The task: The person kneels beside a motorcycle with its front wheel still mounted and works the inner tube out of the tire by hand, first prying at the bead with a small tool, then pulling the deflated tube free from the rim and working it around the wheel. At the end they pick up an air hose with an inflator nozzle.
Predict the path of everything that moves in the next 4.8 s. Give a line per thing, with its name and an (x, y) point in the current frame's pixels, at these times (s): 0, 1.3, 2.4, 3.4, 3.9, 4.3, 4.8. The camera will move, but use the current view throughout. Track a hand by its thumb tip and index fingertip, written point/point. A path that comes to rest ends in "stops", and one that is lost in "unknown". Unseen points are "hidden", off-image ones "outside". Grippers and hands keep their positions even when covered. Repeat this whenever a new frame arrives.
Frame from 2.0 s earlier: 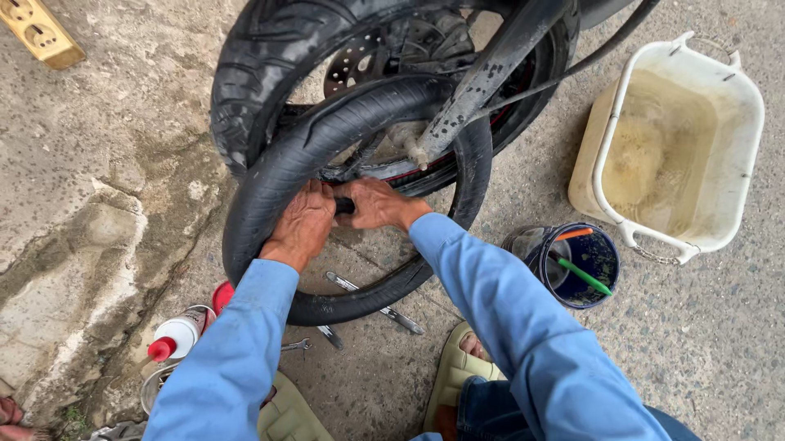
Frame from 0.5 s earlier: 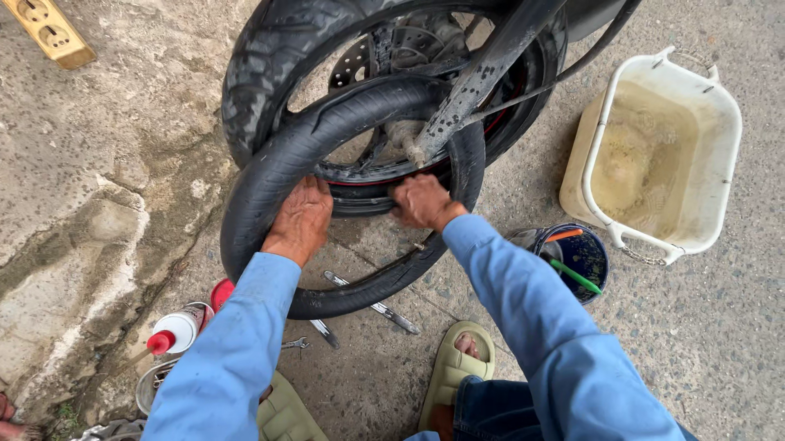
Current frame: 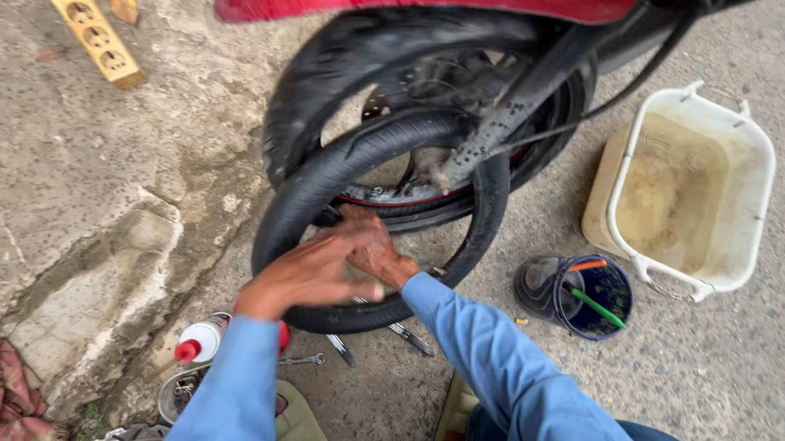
motorcycle front wheel with treaded tire: (411, 104) (418, 125) (412, 115) (412, 126) stops
left hand: (361, 293)/(370, 243) (235, 151)/(276, 153) (253, 146)/(298, 143) (250, 150)/(290, 141) (242, 162)/(272, 151) (192, 171)/(193, 174) (360, 241)/(363, 225)
right hand: (335, 237)/(337, 215) (327, 250)/(332, 219) (299, 203)/(314, 203) (294, 192)/(305, 206) (365, 249)/(384, 216) (384, 248)/(396, 225) (384, 254)/(399, 225)

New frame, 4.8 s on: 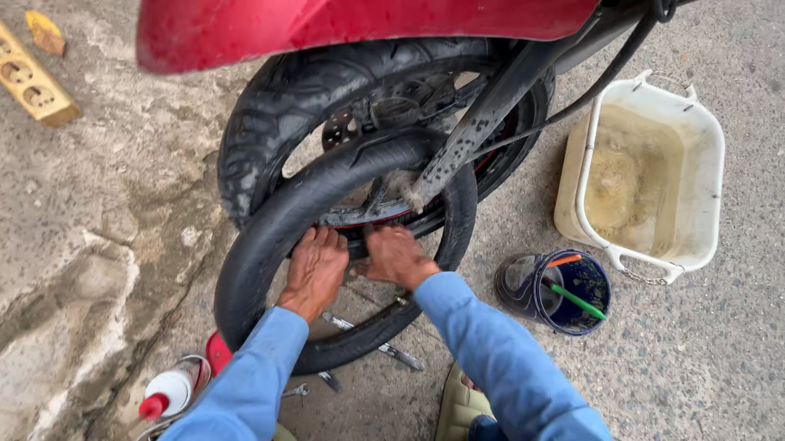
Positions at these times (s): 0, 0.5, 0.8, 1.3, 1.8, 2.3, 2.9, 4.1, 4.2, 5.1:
black rubber inner tube: (307, 194) (307, 194) (307, 194) (307, 194) (307, 194) (307, 194) (307, 194) (313, 174) (312, 173) (306, 173)
motorcycle front wheel with treaded tire: (374, 137) (380, 136) (379, 135) (384, 124) stops
small metal valve tool: (237, 389) (237, 389) (237, 389) (237, 389) (237, 389) (228, 386) hidden (399, 298) (398, 297) (402, 288)
left hand: (333, 261)/(335, 243) (333, 270)/(340, 252) (340, 264)/(343, 250) (335, 279)/(352, 238) (286, 335)/(306, 296) (197, 247)/(182, 228) (283, 324)/(275, 298) (400, 305)/(395, 299) (392, 323)/(386, 313) (253, 386)/(246, 371)
right hand: (360, 271)/(373, 239) (356, 259)/(351, 247) (380, 250)/(373, 232) (376, 265)/(381, 260) (363, 293)/(370, 289) (228, 360)/(213, 345) (318, 393)/(295, 390) (408, 287)/(398, 284) (409, 287)/(399, 286) (403, 297)/(400, 292)

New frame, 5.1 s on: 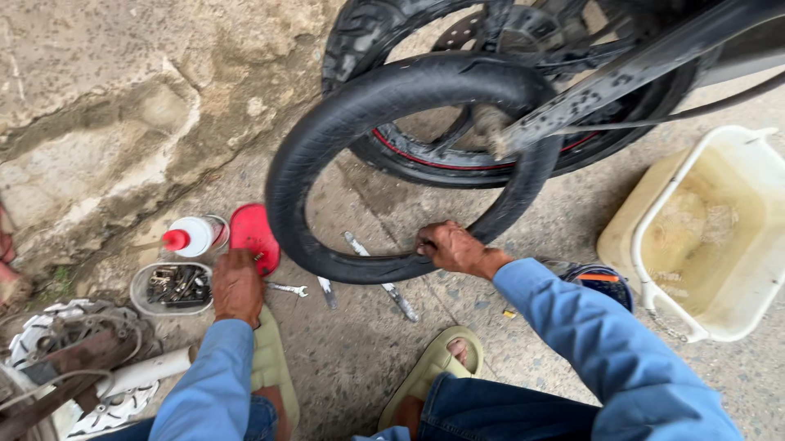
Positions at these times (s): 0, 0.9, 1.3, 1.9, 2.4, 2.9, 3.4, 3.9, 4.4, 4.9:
black rubber inner tube: (383, 93) (398, 62) (435, 62) (422, 68) (421, 70) (419, 76) (425, 73) (420, 78) (425, 75) (425, 73)
small metal valve tool: (426, 243) hidden hidden hidden (433, 217) (419, 221) (413, 220) (411, 222) (415, 216) (418, 218)
left hand: (252, 273)/(251, 258) (253, 144)/(246, 148) (291, 98)/(283, 97) (404, 219)/(399, 216) (418, 233)/(413, 216) (421, 230)/(426, 222) (421, 231)/(423, 227) (423, 234)/(427, 224) (424, 233)/(423, 218) (427, 230)/(425, 217)
right hand: (421, 251)/(420, 246) (526, 163)/(544, 165) (558, 185)/(576, 191) (420, 242)/(406, 210) (433, 217)/(440, 204) (424, 217)/(429, 209) (420, 220)/(433, 214) (414, 223)/(435, 217) (416, 223)/(425, 216) (419, 219)/(440, 219)

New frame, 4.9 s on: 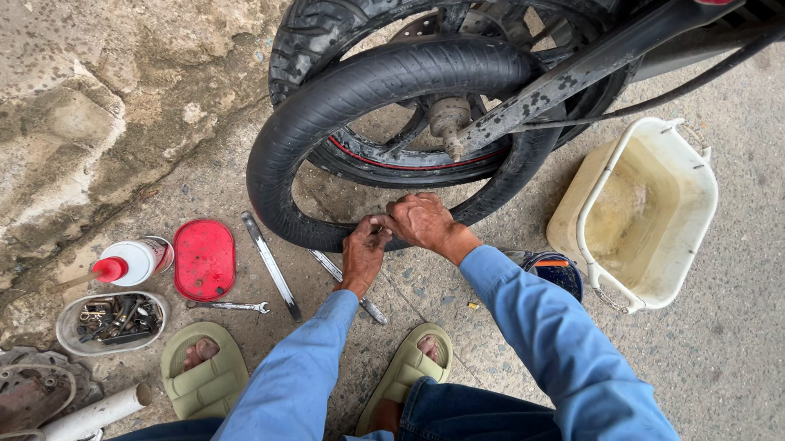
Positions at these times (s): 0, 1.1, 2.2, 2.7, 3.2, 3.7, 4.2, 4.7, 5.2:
black rubber inner tube: (374, 74) (369, 81) (370, 81) (368, 81) (370, 83) (371, 83) (365, 82) (361, 89) (361, 89)
small metal valve tool: (381, 223) (381, 224) (381, 229) (382, 231) (381, 232) (384, 233) (379, 231) (217, 285) hidden
left hand: (388, 231)/(384, 218) (387, 230)/(387, 222) (382, 223)/(389, 219) (377, 232)/(383, 226) (381, 237)/(387, 229) (382, 235)/(386, 230) (375, 241)/(374, 228) (196, 287)/(191, 275) (217, 290)/(204, 276)
right hand: (380, 221)/(400, 220) (387, 228)/(378, 213) (392, 233)/(389, 221) (382, 231)/(388, 229) (386, 227)/(405, 231) (387, 232)/(394, 230) (383, 225)/(388, 218) (221, 279)/(219, 276) (218, 286)/(219, 276)

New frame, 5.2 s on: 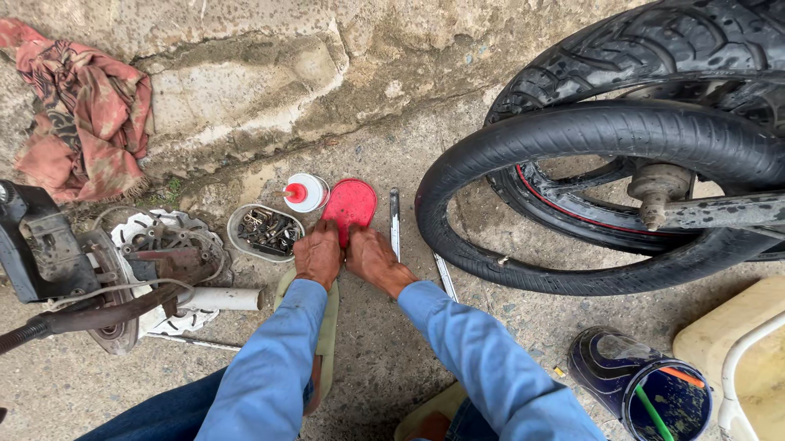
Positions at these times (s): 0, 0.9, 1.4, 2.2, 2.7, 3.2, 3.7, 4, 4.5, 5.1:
red oval plastic lid: (350, 209) (345, 214) (347, 233) (271, 232) (268, 226) stops
left hand: (336, 245)/(333, 228) (249, 227)/(244, 221) (245, 224)/(232, 212) (257, 222)/(233, 222) (233, 227)/(229, 218) (229, 228)/(224, 225) (215, 194)/(186, 203) (417, 119)/(393, 55) (258, 22)/outside (352, 60)/(320, 50)
right hand: (346, 244)/(349, 235) (350, 209)/(358, 176) (364, 219)/(372, 202) (302, 288)/(299, 217) (305, 264)/(303, 217) (316, 273)/(321, 252) (341, 239)/(341, 247) (437, 96)/(388, 61) (401, 90)/(407, 52) (410, 146)/(416, 127)

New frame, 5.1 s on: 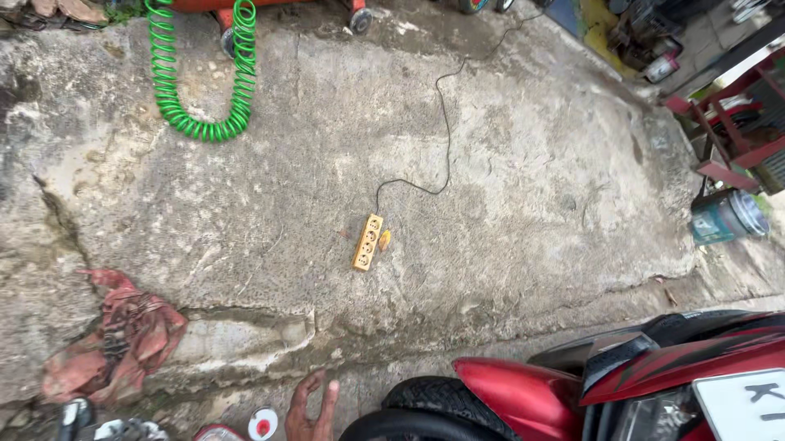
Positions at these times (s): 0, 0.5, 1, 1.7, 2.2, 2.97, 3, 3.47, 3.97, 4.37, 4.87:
green coiled air hose with inflator nozzle: (204, 127) (204, 127) (204, 127) (204, 127) (208, 74) (255, 83) (251, 84) (253, 134) (238, 173) (251, 168) (308, 253)
left hand: (336, 384)/(319, 369) (208, 392)/(195, 388) (234, 225)/(209, 233) outside outside outside outside outside outside outside (340, 73)/(341, 78)
right hand: (352, 429)/(355, 415) (343, 429)/(346, 420) (403, 279)/(408, 285) (405, 55)/(399, 69) outside outside outside outside (400, 116)/(376, 123) (465, 197)/(441, 195) outside

